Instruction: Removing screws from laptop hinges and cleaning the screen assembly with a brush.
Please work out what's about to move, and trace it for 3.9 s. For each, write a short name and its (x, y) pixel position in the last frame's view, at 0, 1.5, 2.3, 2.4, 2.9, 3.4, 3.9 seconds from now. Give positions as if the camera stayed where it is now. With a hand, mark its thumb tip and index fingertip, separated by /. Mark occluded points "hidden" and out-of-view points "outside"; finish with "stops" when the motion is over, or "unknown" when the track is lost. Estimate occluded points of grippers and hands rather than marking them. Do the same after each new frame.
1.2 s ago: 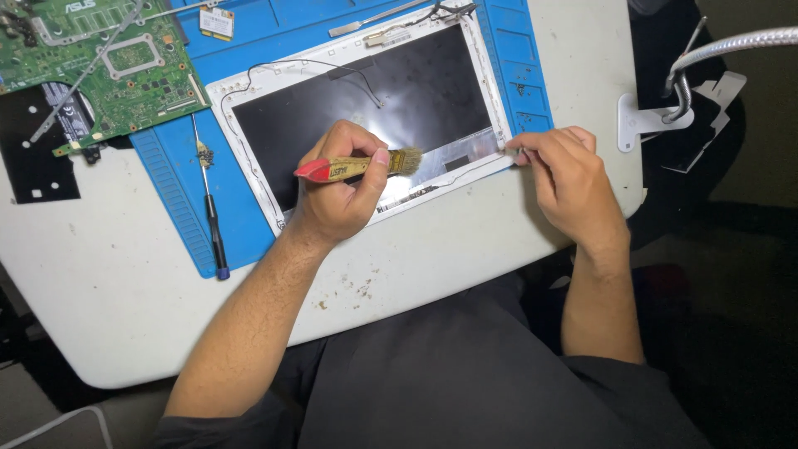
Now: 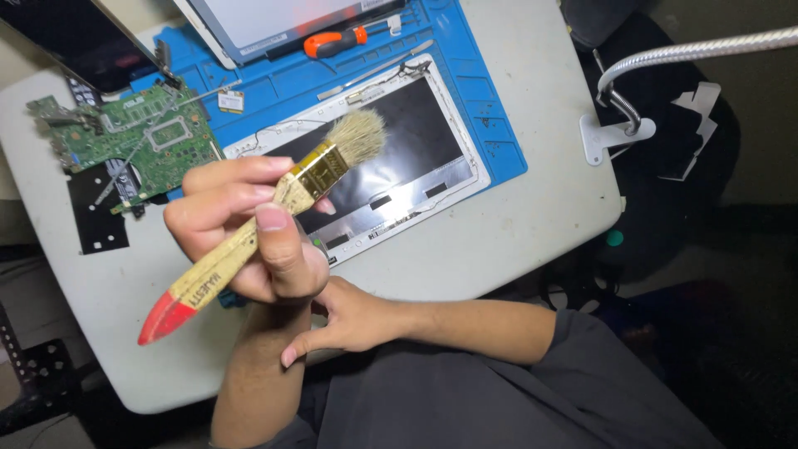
wooden paintbrush with red tip: (272, 215) (268, 235) (279, 210) (296, 203) (307, 204) (308, 207) (310, 209)
left hand: (266, 207)/(246, 191) (263, 229)/(241, 219) (295, 187)/(296, 193) (311, 183)/(313, 186) (316, 188)/(318, 194) (318, 191)/(320, 196) (321, 193)/(323, 200)
right hand: (286, 358)/(256, 290) (279, 379)/(309, 334) (388, 278)/(390, 273) (418, 224)/(417, 222) (425, 215)/(426, 211) stops

